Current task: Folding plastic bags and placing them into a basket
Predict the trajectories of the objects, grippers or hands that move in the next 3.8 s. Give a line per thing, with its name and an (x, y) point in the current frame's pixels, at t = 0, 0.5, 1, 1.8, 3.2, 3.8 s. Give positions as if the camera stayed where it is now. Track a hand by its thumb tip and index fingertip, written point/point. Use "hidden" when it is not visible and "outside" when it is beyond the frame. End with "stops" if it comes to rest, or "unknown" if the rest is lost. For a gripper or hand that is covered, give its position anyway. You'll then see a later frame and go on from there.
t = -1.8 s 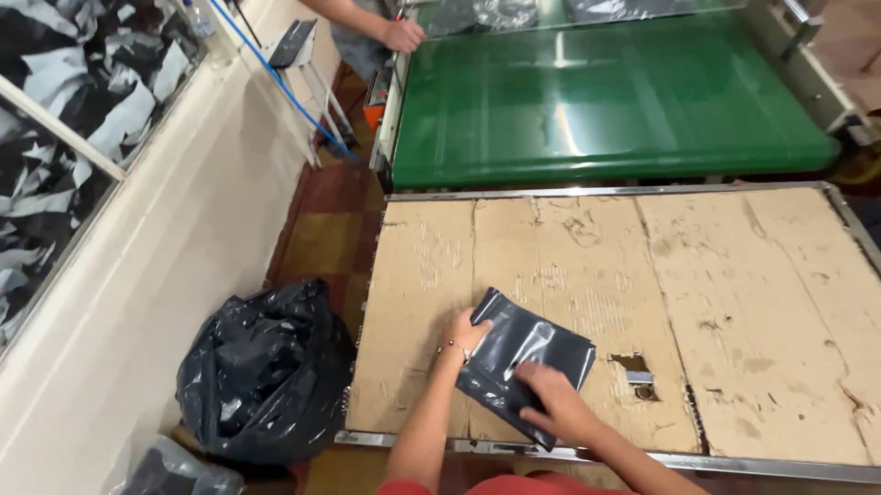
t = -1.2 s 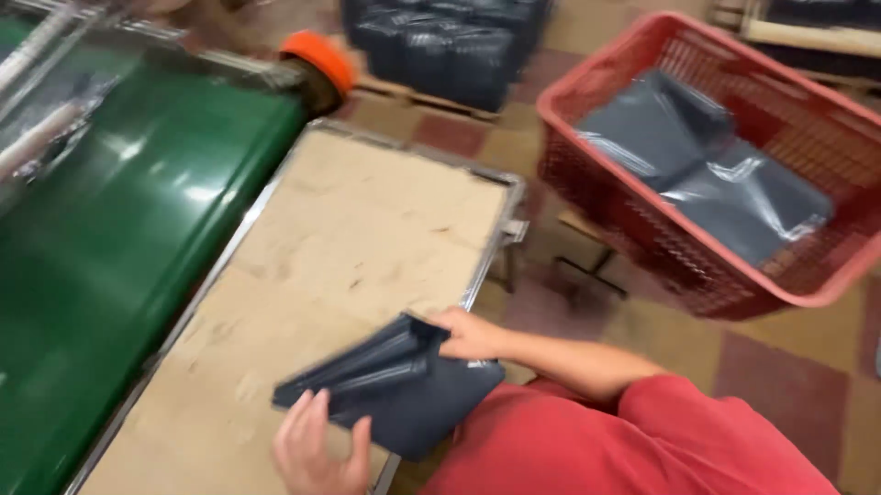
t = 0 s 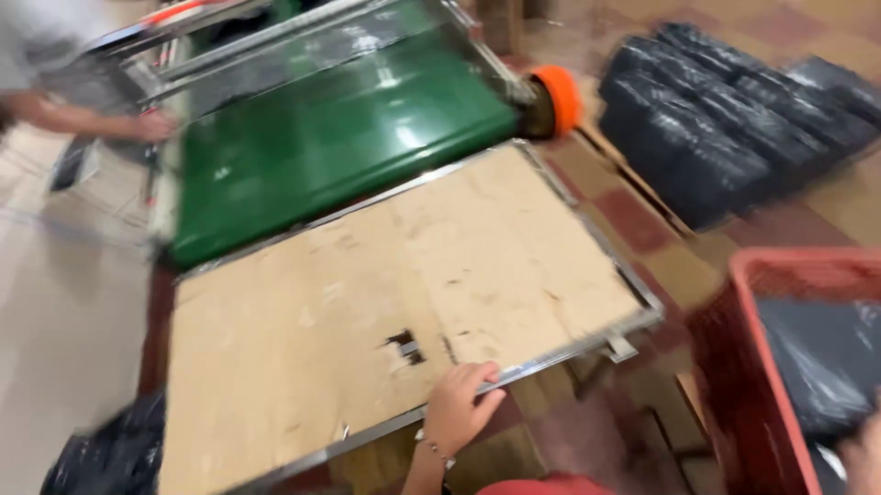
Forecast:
left hand: (500, 391)/(500, 373) (446, 382)/(444, 368) (314, 393)/(313, 378) (260, 407)/(261, 395) (284, 368)/(281, 376) (302, 303)/(305, 305)

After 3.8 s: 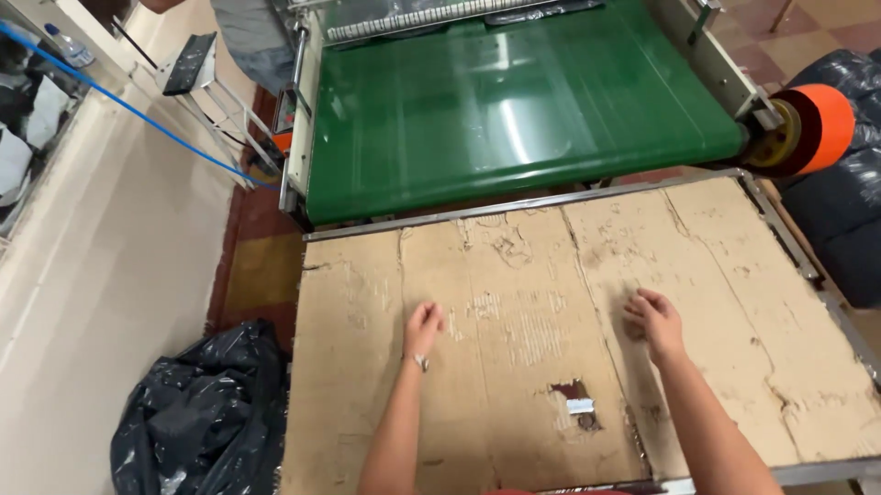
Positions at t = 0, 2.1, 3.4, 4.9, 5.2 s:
black plastic bag: hidden (374, 428) (411, 315) (439, 370) (432, 379)
left hand: (440, 304)/(441, 306) (318, 480)/(310, 466) (355, 432)/(336, 428) (366, 356)/(342, 340) (427, 378)/(414, 344)
right hand: (635, 300)/(640, 292) (552, 470)/(547, 468) (526, 379)/(541, 348) (535, 377)/(511, 362) (425, 370)/(426, 333)

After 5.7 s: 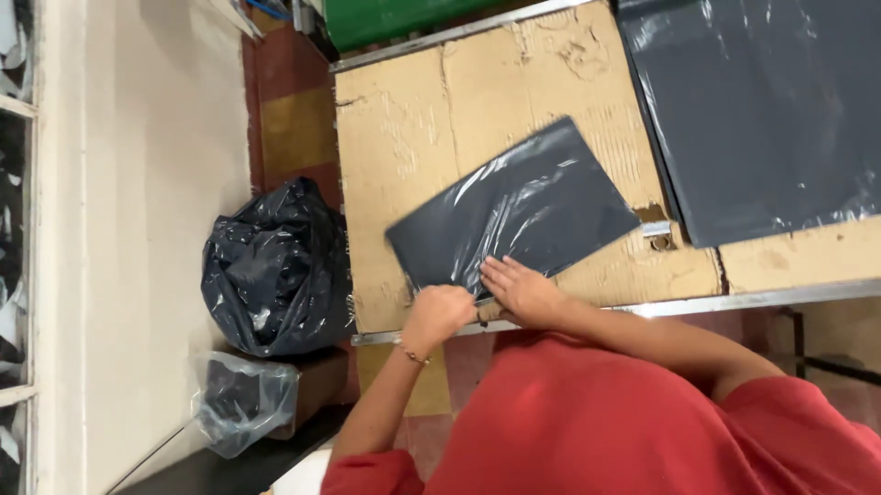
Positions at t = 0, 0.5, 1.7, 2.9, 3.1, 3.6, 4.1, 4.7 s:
black plastic bag: (512, 213) (551, 214) (513, 239) stops
black plastic bag: (757, 117) (757, 117) (768, 65) (774, 38) (791, 14) outside (859, 102) (750, 98)
left hand: (480, 310)/(463, 309) (464, 205)/(466, 220) (786, 202)/(772, 211) (754, 222)/(733, 193) (739, 208)/(741, 187) outside outside (729, 95)/(703, 74)
right hand: (497, 308)/(483, 280) (594, 252)/(583, 250) outside outside outside outside outside outside

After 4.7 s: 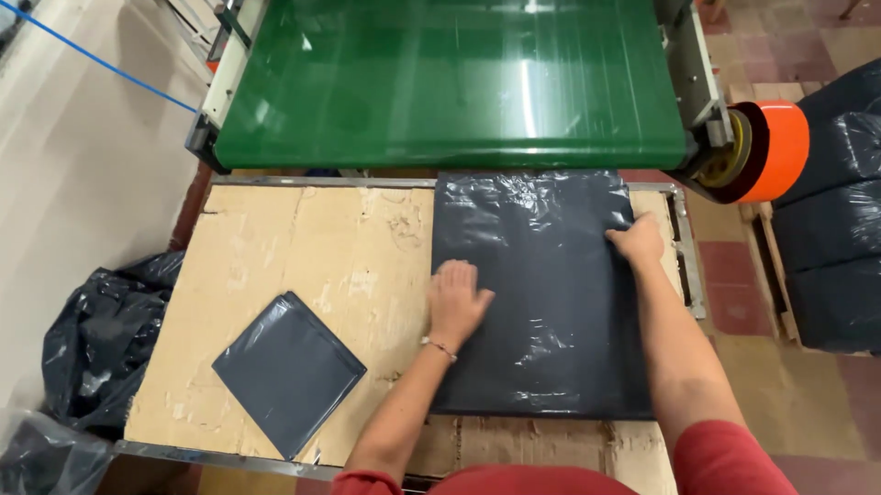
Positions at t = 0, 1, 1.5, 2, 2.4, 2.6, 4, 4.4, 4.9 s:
black plastic bag: (540, 292) (534, 356) (533, 362) (532, 359) (546, 387) (574, 399) (291, 372) (292, 385) outside
left hand: (486, 295)/(469, 272) (424, 303)/(428, 302) (432, 423)/(445, 393) (445, 436)/(435, 425) outside/(500, 488) (550, 392)/(541, 404) (254, 336)/(243, 332) (277, 337)/(268, 324) outside
right hand: (610, 233)/(637, 223) (642, 396)/(634, 367) (646, 427)/(643, 397) (647, 434)/(637, 427) (535, 484)/(519, 456) (571, 485)/(556, 475) (316, 405)/(329, 393) (319, 407)/(361, 368) outside/(378, 486)

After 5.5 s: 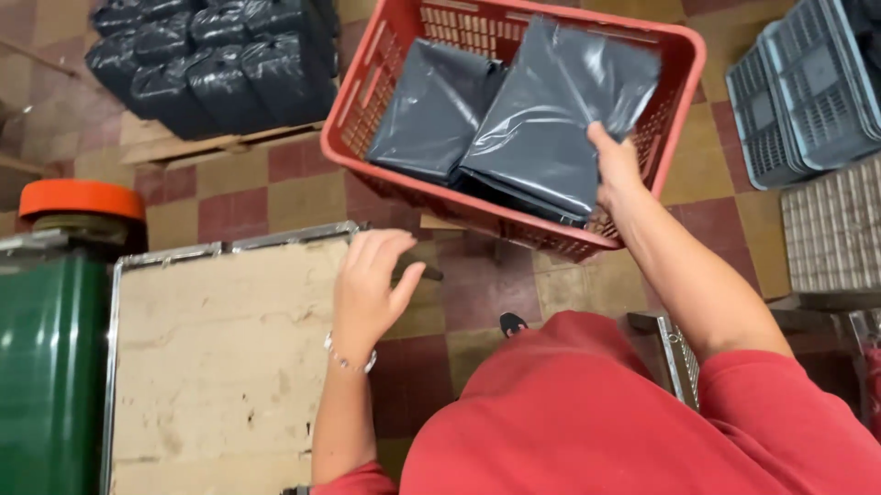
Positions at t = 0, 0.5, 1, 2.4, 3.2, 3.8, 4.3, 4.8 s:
black plastic bag: (562, 117) (554, 147) (549, 161) hidden hidden hidden hidden hidden
left hand: (421, 261)/(415, 242) (536, 199)/(527, 200) (545, 226)/(530, 225) outside outside outside outside outside
right hand: (587, 118)/(593, 121) (592, 137)/(622, 97) (540, 158)/(536, 108) (267, 474)/(250, 447) (167, 466)/(164, 443) (65, 431)/(101, 418) (264, 468)/(274, 472) outside

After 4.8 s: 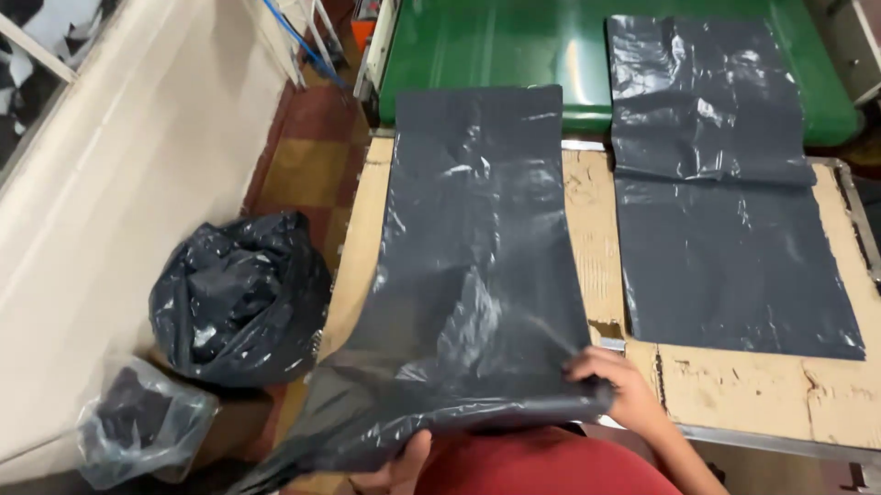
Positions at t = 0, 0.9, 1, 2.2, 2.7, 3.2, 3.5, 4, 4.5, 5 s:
black plastic bag: (468, 275) (473, 212) (470, 210) (468, 198) (475, 238) (480, 234) (485, 258) (483, 281) (494, 299) (530, 304)
left hand: (420, 435)/(426, 423) (393, 307)/(382, 312) (389, 315)/(380, 320) (390, 333)/(375, 329) (414, 301)/(395, 286) (380, 214)/(415, 224) (391, 237)/(395, 236) (477, 287)/(463, 247) (439, 389)/(426, 383) (441, 283)/(436, 295)
right hand: (572, 382)/(572, 379) (565, 307)/(588, 287) (577, 308)/(590, 288) (509, 261)/(507, 227) (533, 177)/(538, 137) (556, 220)/(551, 215) (577, 316)/(562, 298) (481, 281)/(492, 243) (463, 386)/(454, 348) (549, 333)/(537, 333)

